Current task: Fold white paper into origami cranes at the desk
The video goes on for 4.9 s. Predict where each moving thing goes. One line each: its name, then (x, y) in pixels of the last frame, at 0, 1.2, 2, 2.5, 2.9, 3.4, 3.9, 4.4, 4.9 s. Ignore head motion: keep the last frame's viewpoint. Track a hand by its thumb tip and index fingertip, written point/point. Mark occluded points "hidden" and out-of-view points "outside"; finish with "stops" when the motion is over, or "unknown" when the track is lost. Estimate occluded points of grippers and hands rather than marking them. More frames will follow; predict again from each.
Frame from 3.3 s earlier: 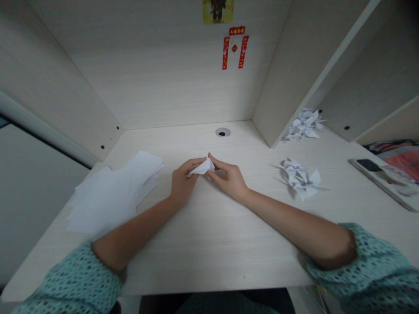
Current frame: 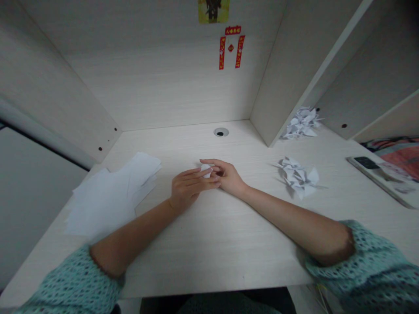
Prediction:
left hand: (205, 184)/(220, 187) (211, 179)/(211, 167) (207, 176)/(209, 173) (209, 180)/(213, 181) (201, 165)/(201, 154) (204, 169)/(202, 155) (204, 168)/(203, 156) stops
right hand: (210, 179)/(200, 163) (212, 168)/(207, 155) (212, 172)/(205, 158) (212, 171)/(204, 158) (211, 169)/(203, 160) (209, 169)/(203, 159) (209, 170)/(202, 163) (208, 171)/(200, 166) (206, 170)/(204, 161)

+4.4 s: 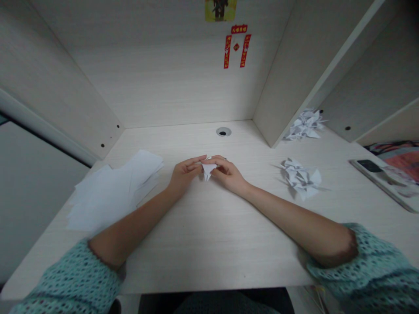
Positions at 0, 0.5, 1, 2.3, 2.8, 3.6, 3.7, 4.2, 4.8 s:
left hand: (205, 168)/(205, 156) (204, 165)/(204, 155) (206, 166)/(205, 157) (208, 167)/(205, 171) (207, 166)/(202, 172) (207, 166)/(206, 167) (207, 166)/(207, 167) (205, 164)/(206, 169) (202, 160)/(203, 169)
right hand: (210, 170)/(202, 164) (208, 169)/(206, 160) (211, 162)/(210, 159) (210, 165)/(209, 161) (208, 167)/(204, 165) (205, 171)/(212, 181) (205, 171)/(213, 181) (204, 175)/(210, 183) (203, 176)/(207, 182)

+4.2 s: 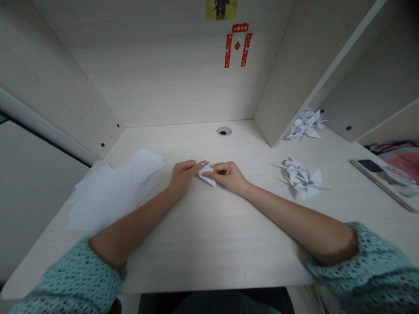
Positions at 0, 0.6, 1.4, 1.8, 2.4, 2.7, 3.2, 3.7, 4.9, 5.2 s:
partly folded white origami paper: (207, 173) (206, 172) (209, 167) (215, 157) (204, 159) (203, 157) (203, 157) (206, 159) (210, 164) (207, 163)
left hand: (205, 163)/(207, 168) (202, 159)/(203, 168) (194, 154)/(197, 154) (211, 170)/(213, 161) (201, 158)/(206, 160) (200, 158)/(205, 162) (199, 157)/(205, 163) (204, 161)/(207, 167) (208, 164)/(208, 171) (205, 161)/(205, 170)
right hand: (204, 175)/(211, 182) (204, 175)/(208, 181) (207, 169)/(213, 178) (213, 160)/(212, 162) (205, 174)/(203, 153) (206, 174)/(203, 155) (207, 172)/(202, 159) (213, 163)/(210, 167) (212, 163)/(215, 157) (211, 163)/(211, 166)

